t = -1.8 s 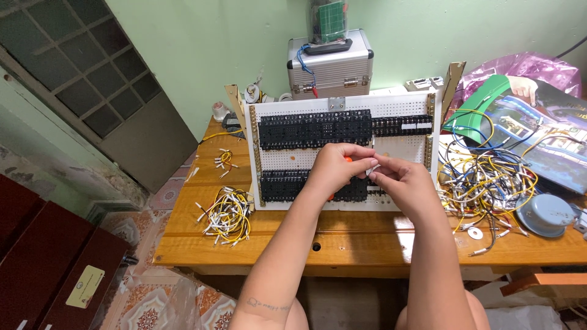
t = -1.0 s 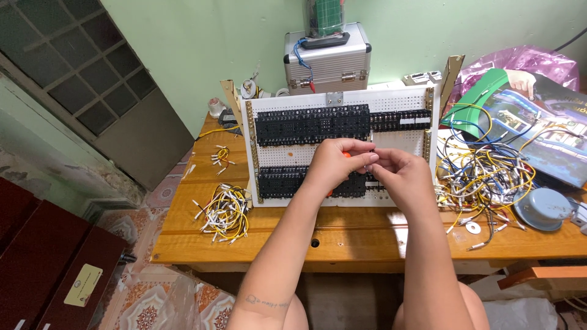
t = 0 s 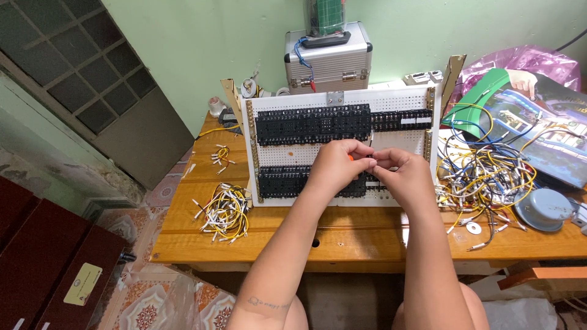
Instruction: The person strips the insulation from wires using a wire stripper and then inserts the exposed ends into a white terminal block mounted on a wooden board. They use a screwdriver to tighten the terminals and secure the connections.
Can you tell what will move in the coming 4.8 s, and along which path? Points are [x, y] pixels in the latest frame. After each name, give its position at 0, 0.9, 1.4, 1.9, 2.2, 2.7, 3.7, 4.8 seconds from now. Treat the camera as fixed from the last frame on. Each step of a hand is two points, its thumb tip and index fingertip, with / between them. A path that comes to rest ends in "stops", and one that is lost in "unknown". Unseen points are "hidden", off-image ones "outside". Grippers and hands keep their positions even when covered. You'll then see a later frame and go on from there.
left hand: [368, 163]/[373, 151] [367, 161]/[370, 163] [371, 163]/[373, 166] [372, 169]/[371, 168] [367, 167]/[368, 165] stops
right hand: [370, 165]/[370, 155] [374, 163]/[371, 162] [372, 168]/[372, 163] [371, 171]/[372, 164] [371, 172]/[371, 163] [372, 171]/[369, 160] [381, 160]/[383, 146] [375, 156]/[375, 147]

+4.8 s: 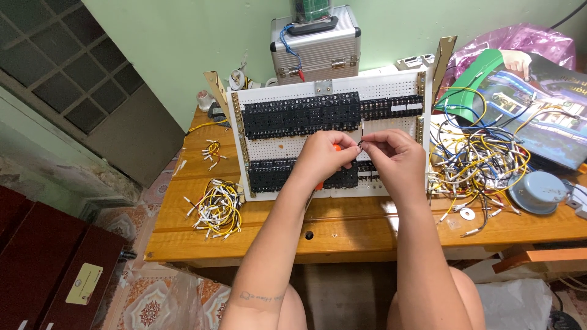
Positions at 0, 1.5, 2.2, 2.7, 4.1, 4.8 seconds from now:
black wire with white ends: [360, 147] [360, 143] [362, 140] [361, 140] [374, 154] [381, 132]
left hand: [355, 153]/[357, 151] [357, 155]/[357, 152] [358, 149]/[360, 144] [357, 150]/[359, 145] [372, 151]/[376, 140] [366, 141]/[369, 138]
right hand: [365, 144]/[364, 136] [364, 146]/[366, 129] [369, 139]/[386, 129] [366, 140]/[382, 127] [389, 186]/[381, 178] [411, 123]/[409, 123]

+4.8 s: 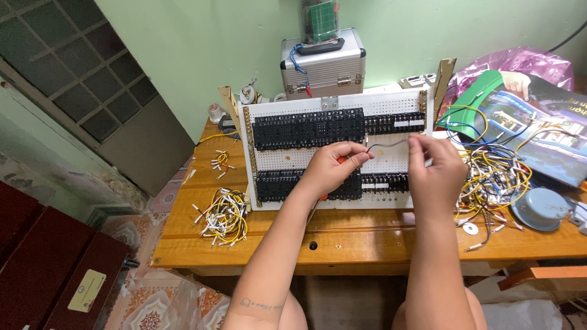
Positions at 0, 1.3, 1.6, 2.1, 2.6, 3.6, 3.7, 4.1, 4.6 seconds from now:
black wire with white ends: [384, 145] [371, 147] stops
left hand: [370, 153]/[372, 150] [366, 153]/[370, 155] [363, 145]/[369, 150] [361, 147]/[367, 149] [362, 148]/[366, 148] [357, 154]/[365, 148] [360, 158]/[366, 149] stops
right hand: [413, 137]/[411, 137] [380, 139]/[378, 136] [381, 140]/[377, 139] [369, 150]/[372, 142] [374, 148]/[378, 142] [371, 147]/[377, 143] [371, 147]/[377, 142] [369, 149]/[375, 142] [366, 154]/[374, 144]

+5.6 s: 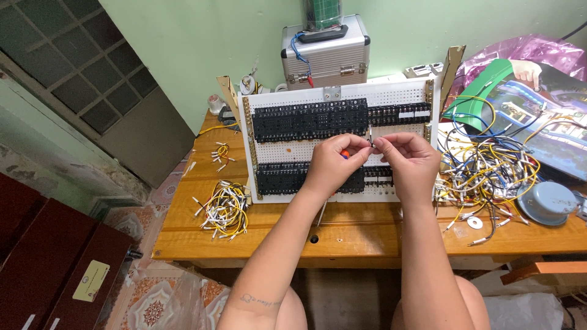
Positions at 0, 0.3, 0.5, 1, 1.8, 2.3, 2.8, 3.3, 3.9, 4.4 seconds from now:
orange and blue screwdriver: [330, 190] [332, 190] [332, 191] [333, 190] [333, 192] [330, 192] [330, 199] [329, 207] [313, 215] [316, 221]
black wire with white ends: [372, 143] [375, 140] [378, 139] [379, 137] [374, 141] [372, 140] [370, 147] [370, 158] stops
left hand: [369, 150]/[369, 146] [366, 145]/[368, 141] [369, 146]/[369, 142] [370, 144]/[368, 140] [370, 148]/[371, 135] [373, 149]/[374, 140] [365, 152]/[377, 125] [365, 172]/[371, 125] [363, 199]/[378, 150] [371, 212]/[392, 182]
right hand: [377, 139]/[384, 138] [377, 140]/[382, 136] [380, 138]/[386, 135] [386, 135]/[390, 133] [376, 141]/[381, 135] [371, 148]/[376, 137] [368, 157]/[379, 124] [374, 163]/[371, 146] [375, 165]/[372, 158] [372, 163]/[371, 159]

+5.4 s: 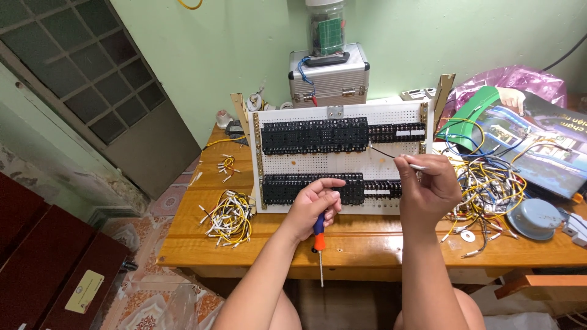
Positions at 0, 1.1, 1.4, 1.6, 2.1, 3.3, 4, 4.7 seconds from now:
orange and blue screwdriver: [319, 238] [315, 179] [368, 164] [371, 145] [358, 148] [389, 135] [406, 163] [423, 185]
black wire with white ends: [393, 157] [392, 171] [392, 165] [393, 167] [393, 168] [402, 177] [410, 162] [394, 160]
left hand: [338, 195]/[344, 183] [310, 164]/[286, 121] [366, 152]/[352, 119] [369, 138]/[363, 122] [362, 142]/[331, 105] [397, 155]/[386, 141] [413, 174]/[400, 150] [435, 197]/[435, 178]
right hand: [399, 155]/[409, 163] [413, 158]/[420, 158] [429, 148]/[426, 140] [429, 142]/[433, 133] [431, 150]/[431, 148] [437, 175]/[442, 165] [430, 176]/[430, 171] [416, 177]/[416, 171]

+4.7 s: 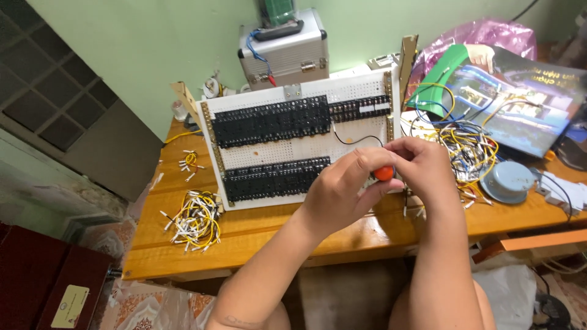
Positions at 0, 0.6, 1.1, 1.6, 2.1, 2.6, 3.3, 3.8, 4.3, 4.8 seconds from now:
orange and blue screwdriver: [383, 171] [391, 193] [385, 184] [383, 174] [384, 176] [390, 181] [406, 192] [406, 194] [411, 201] [410, 201]
left hand: [398, 183]/[396, 162] [403, 199]/[420, 185] [401, 193]/[411, 174] [401, 183]/[403, 160] [399, 182]/[401, 163] [403, 185]/[407, 170] [420, 217]/[434, 213] [433, 232]/[448, 231] [435, 240]/[449, 242] [433, 236]/[448, 241]

